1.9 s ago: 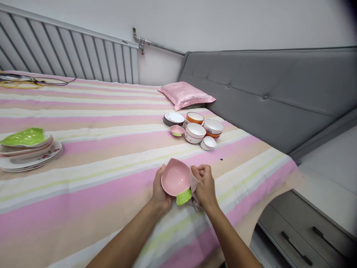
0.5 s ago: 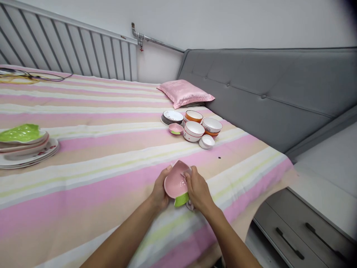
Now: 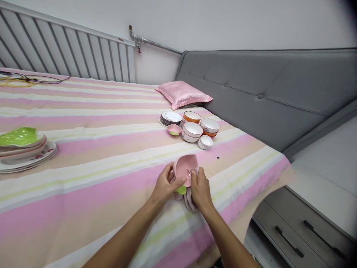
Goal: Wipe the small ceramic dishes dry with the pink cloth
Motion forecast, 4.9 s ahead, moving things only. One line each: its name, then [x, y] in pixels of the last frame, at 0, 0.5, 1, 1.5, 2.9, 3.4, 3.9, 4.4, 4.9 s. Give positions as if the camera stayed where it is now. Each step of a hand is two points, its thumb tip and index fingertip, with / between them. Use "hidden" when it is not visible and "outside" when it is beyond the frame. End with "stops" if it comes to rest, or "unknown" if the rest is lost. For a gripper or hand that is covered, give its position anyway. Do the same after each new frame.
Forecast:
pink radish-shaped bowl with green leaf handle: [185, 170] [183, 178] [182, 178] [181, 178] [180, 177] [179, 189] [185, 179] [207, 165] [186, 174]
pale pink cloth: [189, 199] [191, 201] [190, 201] [188, 200] [187, 201] [194, 207] [195, 204] [193, 180] [194, 169]
left hand: [186, 179]/[182, 163] [175, 180]/[182, 177] [174, 180]/[175, 179] [173, 178]/[174, 179] [172, 180]/[172, 183] [171, 186]/[170, 185] [167, 163]/[179, 169] [183, 167]/[198, 182] unknown
right hand: [194, 170]/[192, 175] [194, 170]/[194, 174] [194, 170]/[193, 174] [192, 172]/[191, 175] [190, 173]/[191, 178] [189, 178]/[189, 180] [195, 171]/[194, 175] [208, 161]/[201, 160] [197, 168]/[194, 170]

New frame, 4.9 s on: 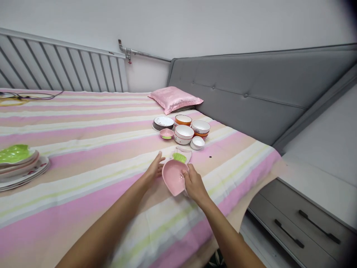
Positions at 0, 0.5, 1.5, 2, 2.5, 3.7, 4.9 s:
pink radish-shaped bowl with green leaf handle: [175, 176] [165, 182] [165, 185] [165, 185] [168, 188] [163, 181] [163, 188]
pale pink cloth: [181, 170] [182, 161] [179, 168] [182, 167] [183, 164] [180, 169] [180, 166]
right hand: [184, 169]/[183, 171] [174, 175]/[175, 179] [178, 177]/[181, 172] [178, 180]/[179, 180] [179, 175]/[179, 172] [174, 181]/[173, 186] [174, 179]/[171, 180]

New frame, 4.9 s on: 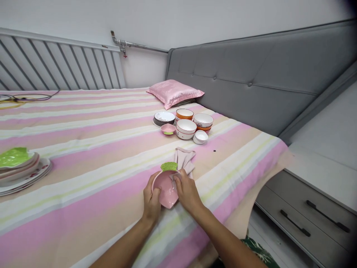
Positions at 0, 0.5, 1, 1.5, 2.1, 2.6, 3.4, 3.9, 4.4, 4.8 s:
pink radish-shaped bowl with green leaf handle: [167, 187] [166, 183] [172, 183] [169, 180] [164, 176] [156, 168] [172, 184] [171, 181] [167, 177] [163, 182]
pale pink cloth: [184, 162] [183, 165] [182, 161] [184, 160] [184, 162] [182, 173] [186, 165] [185, 169] [185, 171] [180, 166]
left hand: [159, 187]/[162, 172] [157, 184]/[155, 171] [170, 183]/[172, 178] [170, 179]/[173, 182] [167, 177]/[169, 182] [156, 172]/[160, 177] [169, 184]/[159, 164] [158, 173]/[164, 171] [154, 171]/[161, 174] [157, 173]/[164, 174]
right hand: [177, 176]/[175, 178] [172, 180]/[170, 181] [189, 175]/[183, 174] [183, 173]/[180, 171] [180, 173]/[178, 175] [188, 164]/[181, 170] [182, 170]/[180, 164] [184, 167]/[181, 160] [190, 162]/[186, 154] [168, 190]/[160, 170]

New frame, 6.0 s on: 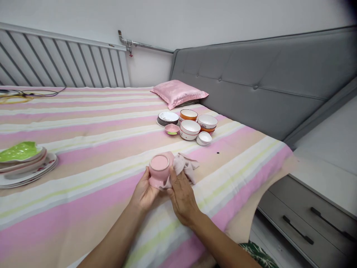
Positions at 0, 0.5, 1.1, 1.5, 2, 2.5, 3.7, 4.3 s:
pink radish-shaped bowl with green leaf handle: [160, 169] [162, 169] [165, 187] [173, 190] [179, 189] [168, 179] [179, 182] [177, 173]
pale pink cloth: [184, 168] [180, 172] [182, 175] [190, 176] [187, 181] [186, 188] [190, 177] [188, 191]
left hand: [150, 165]/[161, 160] [152, 166]/[163, 162] [162, 172]/[170, 170] [171, 179]/[175, 190] [170, 178]/[181, 186] [154, 166]/[164, 168] [180, 190]/[177, 177] [172, 179]/[172, 173]
right hand: [170, 189]/[172, 168] [160, 200]/[157, 179] [166, 193]/[160, 176] [175, 183]/[172, 166] [189, 169]/[179, 171] [185, 170]/[178, 171] [189, 168]/[187, 171] [193, 164]/[184, 163]

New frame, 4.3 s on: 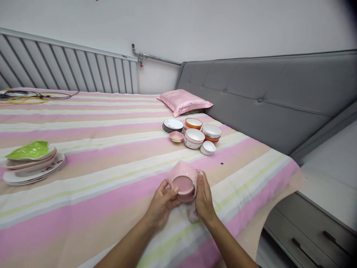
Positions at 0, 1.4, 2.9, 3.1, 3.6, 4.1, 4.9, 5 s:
pink radish-shaped bowl with green leaf handle: [184, 182] [181, 190] [168, 178] [170, 180] [167, 179] [161, 171] [175, 187] [175, 187]
pale pink cloth: [195, 201] [199, 202] [190, 187] [187, 184] [186, 182] [181, 190] stops
left hand: [179, 187]/[178, 181] [176, 198]/[178, 180] [174, 187]/[168, 177] [177, 191]/[170, 178] [175, 188]/[171, 177] [158, 175]/[168, 171] [173, 183]/[179, 181] [173, 182]/[181, 178]
right hand: [201, 174]/[191, 172] [190, 174]/[181, 176] [183, 192]/[184, 173] [182, 194]/[184, 174] [177, 193]/[175, 173] [164, 207]/[169, 183] [173, 199]/[182, 172] [173, 201]/[181, 173]

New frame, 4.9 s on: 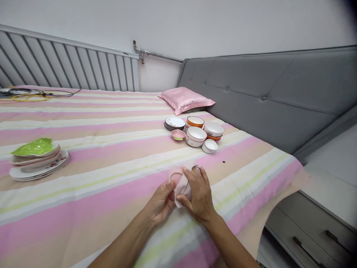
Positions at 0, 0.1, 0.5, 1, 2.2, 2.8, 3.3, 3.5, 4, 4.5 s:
pink radish-shaped bowl with green leaf handle: [177, 184] [178, 184] [178, 184] [186, 182] [187, 188] [189, 184] [176, 184] stops
pale pink cloth: [184, 188] [184, 188] [187, 188] [193, 187] [199, 199] [201, 199] [203, 186] [199, 186] [196, 187] [195, 184]
left hand: [176, 180]/[182, 179] [176, 179]/[183, 176] [170, 174]/[181, 173] [183, 187]/[188, 198] [187, 207]/[197, 200] [193, 193]/[192, 178] [172, 178]/[173, 177] [173, 179]/[176, 180] stops
right hand: [176, 196]/[185, 169] [176, 198]/[184, 170] [172, 195]/[186, 169] [183, 189]/[195, 168] [195, 174]/[193, 167] [204, 171]/[201, 166] [216, 167]/[209, 160] [217, 167]/[205, 158] [201, 176]/[198, 161] [200, 175]/[200, 167]

